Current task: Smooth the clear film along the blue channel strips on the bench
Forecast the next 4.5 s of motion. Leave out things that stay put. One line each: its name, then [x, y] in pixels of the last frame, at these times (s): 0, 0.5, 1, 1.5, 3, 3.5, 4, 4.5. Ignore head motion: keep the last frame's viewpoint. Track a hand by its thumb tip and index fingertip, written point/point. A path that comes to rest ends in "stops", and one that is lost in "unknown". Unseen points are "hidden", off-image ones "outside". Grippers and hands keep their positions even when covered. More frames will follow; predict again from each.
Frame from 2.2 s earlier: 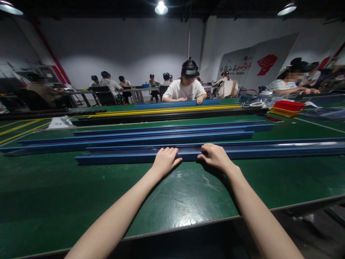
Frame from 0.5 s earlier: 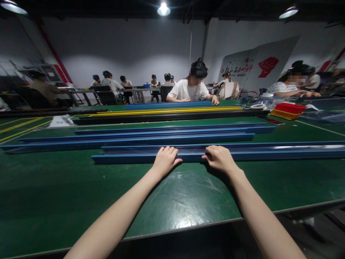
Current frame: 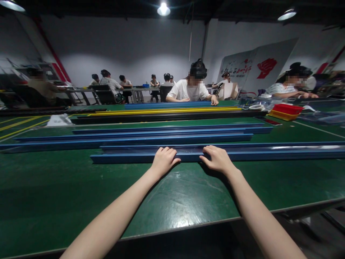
long blue channel strip with clear film: [232, 153] [232, 153] [233, 154] [233, 153] [233, 153] [239, 151] stops
right hand: [201, 156]/[203, 155] [194, 158]/[194, 154] [193, 158]/[193, 154] [193, 158]/[191, 153] [190, 156]/[192, 157] [202, 155]/[203, 157] [197, 156]/[200, 155] [189, 156]/[193, 157]

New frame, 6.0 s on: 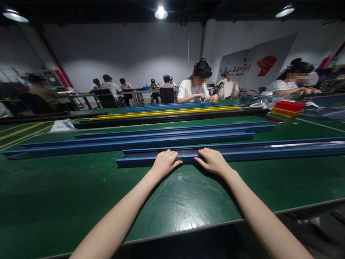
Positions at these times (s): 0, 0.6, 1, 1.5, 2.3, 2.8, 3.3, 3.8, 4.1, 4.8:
long blue channel strip with clear film: [249, 152] [250, 152] [249, 152] [249, 152] [243, 152] [239, 153] [235, 153] stops
left hand: [182, 163]/[177, 158] [182, 161]/[173, 158] [182, 161]/[174, 158] [181, 162]/[175, 160] [171, 162]/[167, 161] [159, 162]/[154, 161] [155, 162]/[149, 161] [155, 162]/[150, 162] [155, 163]/[149, 163] [151, 165]/[144, 162]
right hand: [196, 158]/[199, 158] [195, 159]/[199, 158] [195, 159]/[198, 159] [194, 159]/[198, 160] [183, 160]/[188, 161] [169, 162]/[174, 162] [163, 162]/[169, 162] [163, 162]/[170, 164] [163, 163]/[171, 163] [164, 163]/[169, 161]

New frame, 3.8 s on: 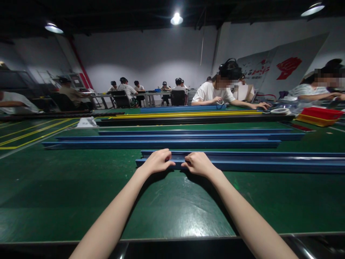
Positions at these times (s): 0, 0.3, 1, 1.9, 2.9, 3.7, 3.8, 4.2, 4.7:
left hand: [174, 163]/[169, 162] [175, 164]/[169, 163] [170, 165]/[163, 162] [171, 165]/[165, 161] [164, 166]/[158, 162] [162, 166]/[156, 162] [161, 166]/[155, 162] [158, 166]/[152, 163] [158, 166]/[150, 164]
right hand: [182, 164]/[188, 166] [182, 164]/[189, 166] [183, 164]/[188, 163] [181, 165]/[183, 162] [181, 165]/[181, 161] [179, 167]/[180, 165] stops

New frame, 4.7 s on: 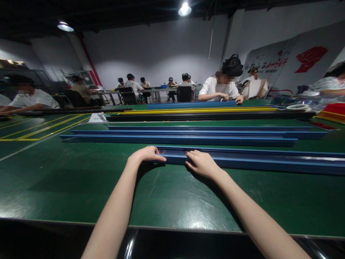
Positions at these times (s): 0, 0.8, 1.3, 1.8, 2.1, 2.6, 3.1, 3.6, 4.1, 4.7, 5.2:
long blue channel strip with clear film: [271, 160] [269, 161] [269, 160] [269, 160] [269, 160] [272, 161] [280, 159] [287, 161] [282, 161] [259, 157] [238, 155]
left hand: [166, 160]/[158, 158] [160, 162]/[153, 158] [159, 162]/[152, 159] [158, 162]/[151, 159] [158, 162]/[152, 158] [160, 163]/[154, 158] [178, 164]/[174, 158] [201, 165]/[198, 161] [231, 165]/[225, 164] [207, 160]/[204, 161] [186, 157]/[185, 158]
right hand: [187, 162]/[188, 160] [187, 162]/[187, 160] [187, 162]/[187, 160] [187, 162]/[187, 160] [187, 162]/[187, 160] [187, 162]/[188, 161] [188, 161]/[191, 161] [213, 163]/[215, 163] [241, 164]/[245, 166] [221, 161]/[223, 160] [236, 158]/[239, 159]

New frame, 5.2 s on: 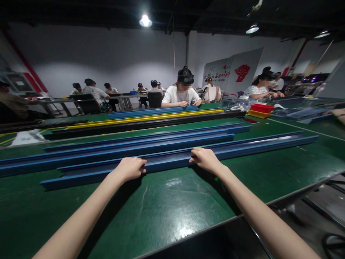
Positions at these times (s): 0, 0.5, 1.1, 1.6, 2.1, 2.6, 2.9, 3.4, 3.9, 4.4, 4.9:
long blue channel strip with clear film: [191, 156] [180, 156] [172, 156] [159, 158] [147, 158] [145, 157] [150, 157] [149, 157] [148, 152] [146, 147] [147, 149]
left hand: [143, 169]/[143, 169] [167, 161]/[168, 159] [144, 164]/[146, 163] [165, 159]/[164, 158] [142, 160]/[142, 160] [140, 159]/[137, 160] [142, 149]/[140, 149] [140, 147]/[138, 150] [136, 143]/[136, 145] [134, 140]/[135, 142] [136, 140]/[136, 144]
right hand: [190, 160]/[194, 159] [175, 160]/[178, 158] [194, 154]/[197, 155] [178, 155]/[180, 156] [187, 152]/[187, 153] [186, 147]/[188, 147] [179, 144]/[179, 139] [178, 144]/[181, 145] [173, 140]/[176, 141] [170, 136]/[173, 137] [172, 138]/[173, 137]

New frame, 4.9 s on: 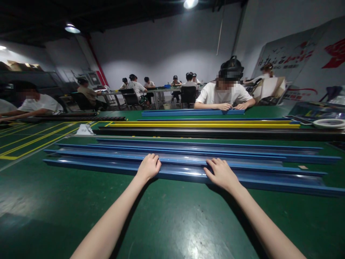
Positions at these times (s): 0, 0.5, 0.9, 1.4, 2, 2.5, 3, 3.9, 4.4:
long blue channel strip with clear film: [199, 150] [199, 150] [197, 149] [195, 148] [196, 142] [203, 149] [211, 190] [216, 208] [214, 207]
left hand: [159, 160]/[159, 162] [168, 151]/[165, 153] [183, 151]/[184, 141] [185, 154]/[186, 143] [184, 148]/[183, 136] [189, 161]/[187, 141] [187, 219]/[186, 182] [200, 240]/[198, 200] [219, 216]/[211, 207]
right hand: [205, 168]/[206, 163] [210, 157]/[210, 157] [208, 151]/[208, 144] [203, 154]/[204, 144] [202, 147]/[207, 135] [217, 159]/[220, 140] [224, 218]/[227, 187] [216, 234]/[218, 201] [238, 221]/[233, 205]

